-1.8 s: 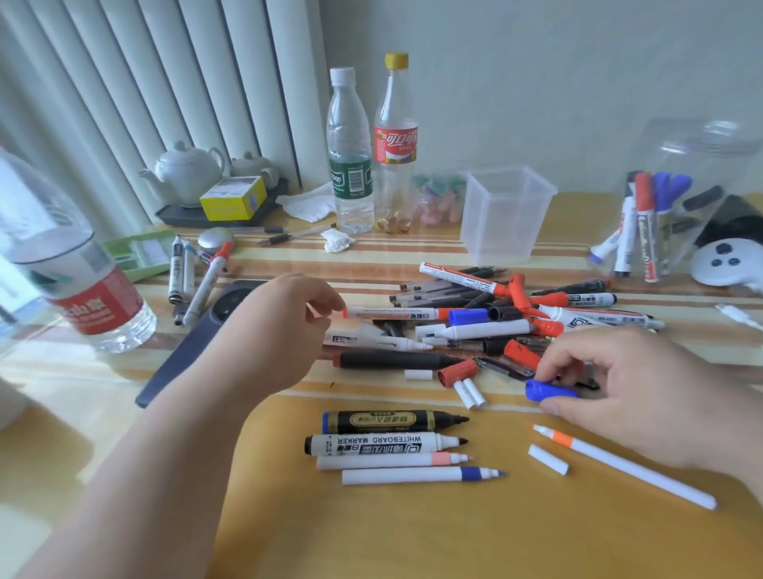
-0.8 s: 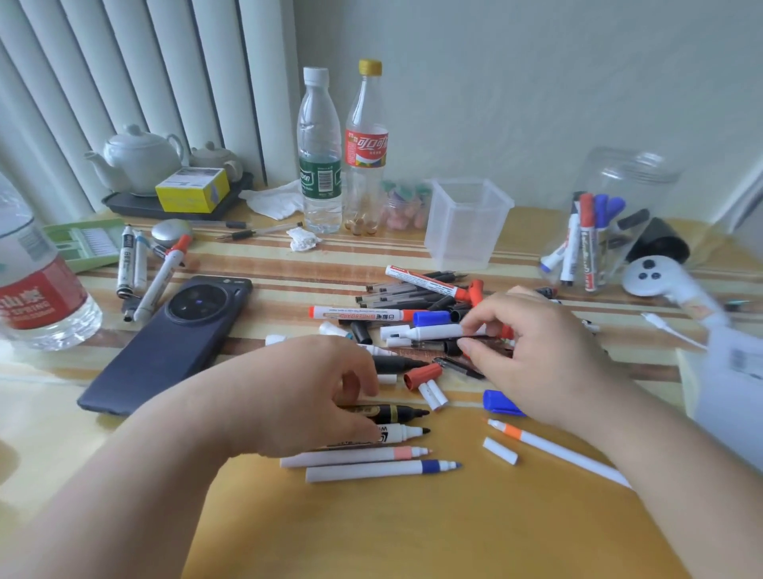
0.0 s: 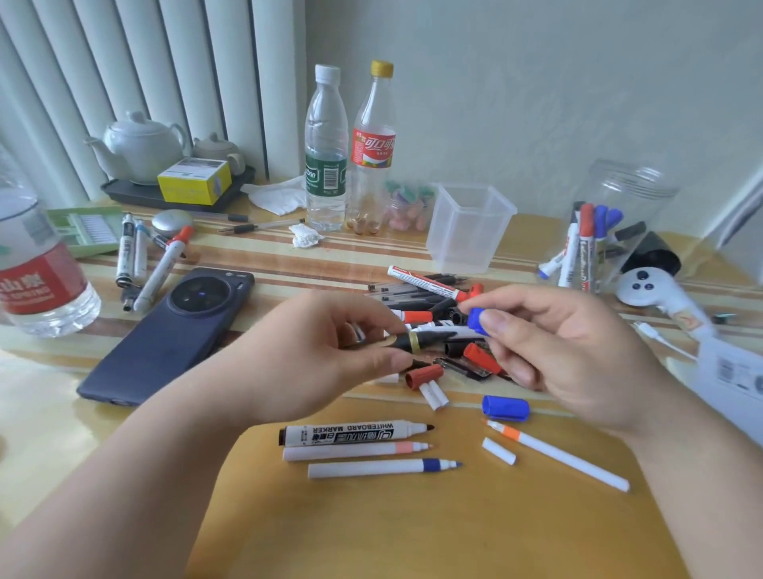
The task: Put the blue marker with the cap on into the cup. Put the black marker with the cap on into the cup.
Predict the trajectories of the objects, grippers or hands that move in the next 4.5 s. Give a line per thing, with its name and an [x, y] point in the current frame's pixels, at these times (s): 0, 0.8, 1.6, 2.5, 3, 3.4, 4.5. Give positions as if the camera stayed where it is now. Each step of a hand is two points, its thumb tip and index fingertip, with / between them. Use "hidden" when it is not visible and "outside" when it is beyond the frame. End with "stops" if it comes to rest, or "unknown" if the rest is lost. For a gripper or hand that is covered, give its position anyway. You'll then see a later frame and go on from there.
black and gold marker: [399, 343] [412, 366] [443, 330] [549, 266] [670, 151] [608, 202] [608, 202]
rounded blue marker cap: [478, 321] [481, 369] [485, 303] [625, 198] [733, 80] [613, 183] [613, 183]
black marker with red end: [404, 360] [404, 360] [404, 360] [404, 360] [404, 360] [404, 360] [381, 365]
left hand: [412, 354]/[403, 340] [459, 380]/[465, 355] [461, 321]/[454, 354] [493, 223]/[458, 271] [436, 268]/[427, 316] [416, 272]/[405, 320] [382, 351]/[404, 337]
right hand: [483, 314]/[463, 313] [471, 385]/[462, 363] [484, 338]/[466, 310] [586, 225]/[592, 218] [703, 107]/[732, 62] [661, 164]/[642, 164] [466, 355]/[463, 350]

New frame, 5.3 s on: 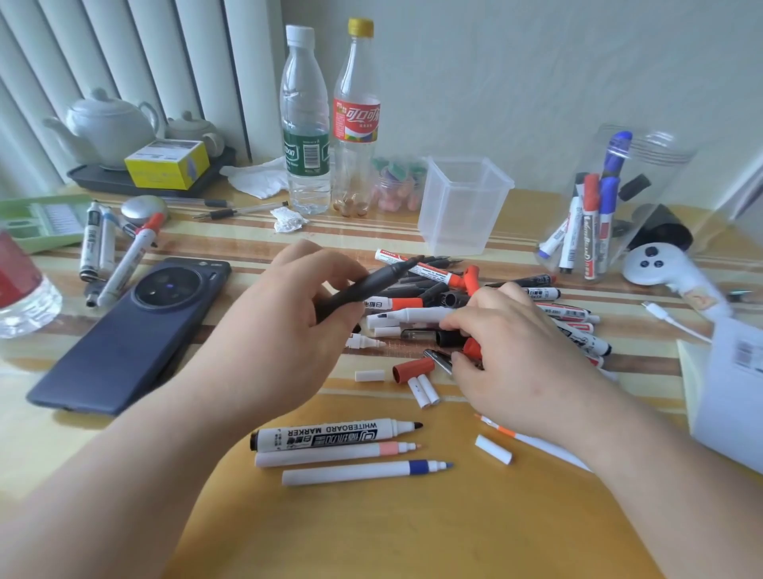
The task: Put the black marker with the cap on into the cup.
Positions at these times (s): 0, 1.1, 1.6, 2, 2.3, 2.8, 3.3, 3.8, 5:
black marker with red end: [355, 291] [364, 253] [403, 325] [406, 339] [403, 350] [412, 349] [416, 345] [414, 350] [314, 263]
black marker cap: [451, 339] [457, 316] [497, 312] [479, 334] [478, 347] [490, 338] [493, 339] [484, 339] [461, 378]
left hand: [361, 300]/[375, 277] [355, 263]/[368, 250] [416, 336]/[427, 307] [432, 354]/[440, 323] [437, 350]/[445, 354] [447, 359]/[458, 347] [436, 360]/[439, 334] [452, 358]/[462, 329] [345, 251]/[332, 237]
right hand: [453, 343]/[439, 329] [460, 326]/[448, 309] [500, 327]/[483, 313] [483, 346]/[462, 326] [480, 362]/[462, 332] [476, 344]/[454, 332] [475, 349]/[469, 329] [485, 349]/[458, 318] [463, 400]/[483, 387]

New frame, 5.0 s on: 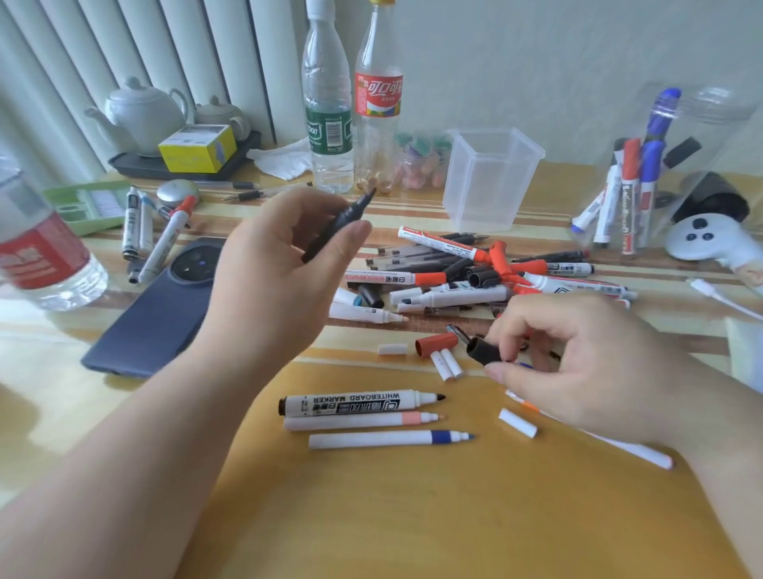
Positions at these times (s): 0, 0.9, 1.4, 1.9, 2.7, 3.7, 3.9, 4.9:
black marker with red end: [334, 229] [328, 250] [322, 234] [325, 235] [408, 307] [427, 332] [424, 336] [390, 295]
black marker cap: [484, 351] [473, 401] stops
black marker cap: [370, 296] [370, 296] [369, 299] [416, 294] [533, 281] [498, 327] [496, 331] [500, 355]
left hand: [366, 223]/[353, 208] [340, 247]/[354, 242] [319, 235]/[342, 227] [321, 234]/[345, 224] [438, 318]/[443, 287] [467, 343]/[484, 315] [463, 341]/[481, 318] [417, 300]/[419, 296]
right hand: [486, 371]/[507, 359] [450, 334]/[451, 335] [393, 303]/[341, 287] [384, 308]/[387, 321] [539, 295]/[523, 283] [494, 334]/[480, 317] [493, 339]/[481, 322] [493, 364]/[493, 352]

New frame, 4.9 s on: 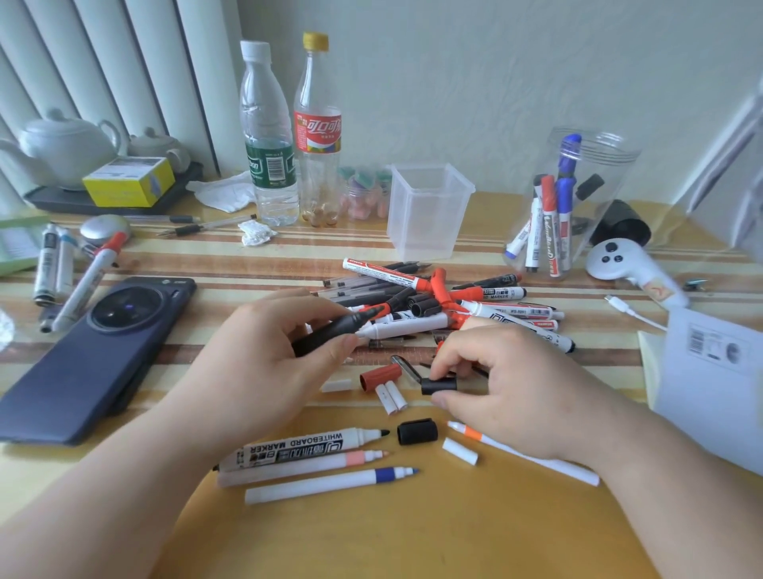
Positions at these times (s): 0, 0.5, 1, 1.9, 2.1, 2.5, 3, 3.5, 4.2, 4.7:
black marker with red end: [328, 333] [341, 333] [341, 337] [369, 365] [367, 364] [366, 376] [364, 359] [290, 295] [304, 320] [338, 348]
black marker cap: [417, 432] [417, 432] [417, 432] [417, 432] [417, 432] [417, 432] [417, 432] [417, 432] [415, 449] [410, 434]
black marker cap: [439, 386] [436, 412] stops
black marker cap: [426, 308] [426, 308] [429, 303] [449, 346] [438, 349] [430, 364] [429, 353] [414, 403] [409, 414] [409, 414]
left hand: [355, 337]/[357, 333] [364, 335]/[375, 314] [361, 334]/[374, 320] [395, 374]/[416, 341] [397, 374]/[412, 339] [414, 384]/[429, 351] [387, 369]/[390, 359] [312, 283]/[318, 295] [329, 312]/[334, 313] [372, 343]/[378, 350]
right hand: [434, 394]/[433, 382] [456, 319]/[445, 315] [433, 303]/[403, 293] [435, 367]/[435, 334] [437, 371]/[424, 340] [444, 358]/[422, 347] [435, 366]/[421, 348] [411, 415]/[412, 404] [399, 463]/[414, 444] [408, 435]/[416, 439]

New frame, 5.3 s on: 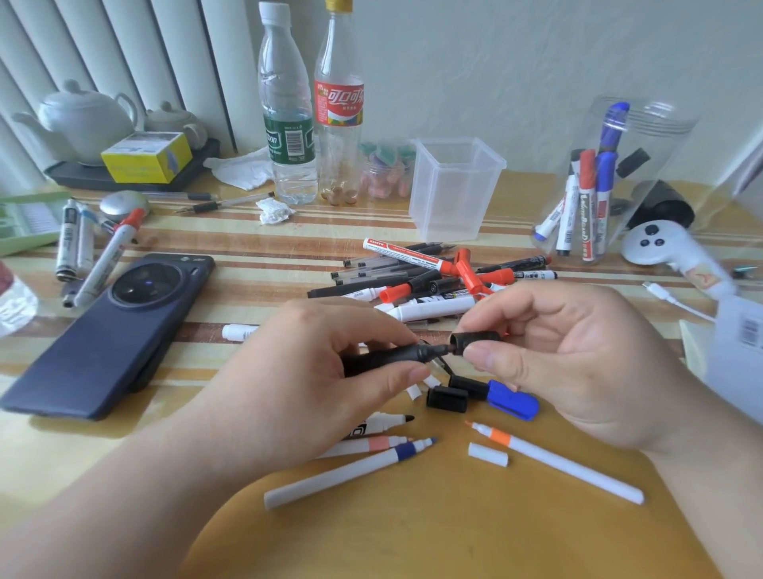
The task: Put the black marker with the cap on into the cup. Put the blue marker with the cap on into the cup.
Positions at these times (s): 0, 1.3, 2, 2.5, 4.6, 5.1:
black marker with red end: [384, 357] [337, 363] [236, 416] stops
black marker cap: [473, 343] [450, 371] [464, 373] stops
thin white marker with blue band: [348, 472] [348, 472] [348, 472] [377, 453] [448, 390] [455, 342]
small white pen cap: [488, 455] [488, 455] [488, 455] [489, 441] hidden [506, 313]
left hand: [427, 368]/[421, 356] [380, 376]/[374, 368] unknown
right hand: [472, 361]/[467, 333] [442, 383]/[450, 370] [466, 470]/[473, 457] [495, 447]/[505, 441] [478, 345]/[488, 370] [512, 296]/[512, 317]

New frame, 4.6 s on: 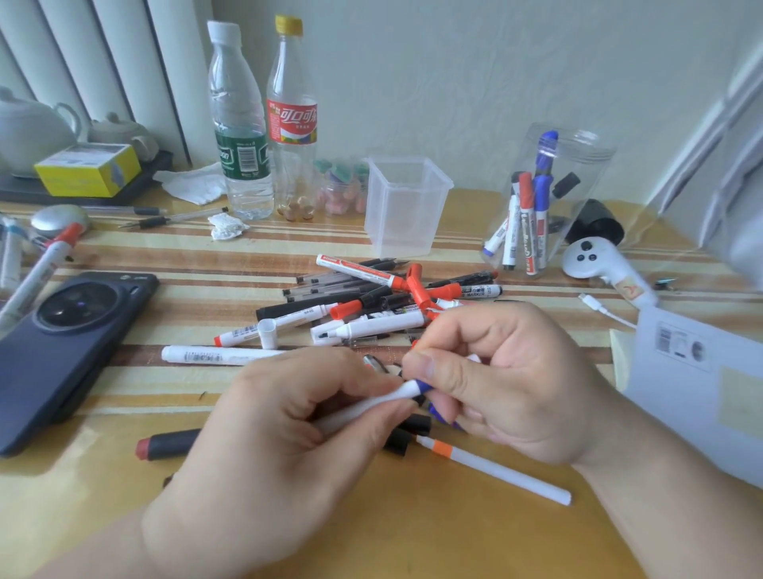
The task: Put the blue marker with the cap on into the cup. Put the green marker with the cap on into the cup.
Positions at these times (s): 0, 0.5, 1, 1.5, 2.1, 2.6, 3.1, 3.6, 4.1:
thin white marker with blue band: [364, 409] [378, 360] [397, 301] [629, 55] hidden hidden hidden hidden hidden
small white pen cap: hidden [431, 331] [452, 237] outside hidden hidden hidden hidden hidden
thin white marker with green band: hidden hidden [497, 334] [497, 334] [499, 357] [501, 370] [418, 394] [417, 405] [434, 365]
small white pen cap: [357, 401] [357, 401] [357, 401] [357, 401] [357, 401] [357, 401] [357, 401] [364, 395] [382, 355]
right hand: [410, 362]/[420, 385] [438, 315]/[440, 334] [440, 248]/[448, 214] outside [456, 338]/[459, 336] [486, 355]/[499, 357] [435, 386]/[451, 384] [428, 389]/[442, 390] [417, 365]/[412, 346]

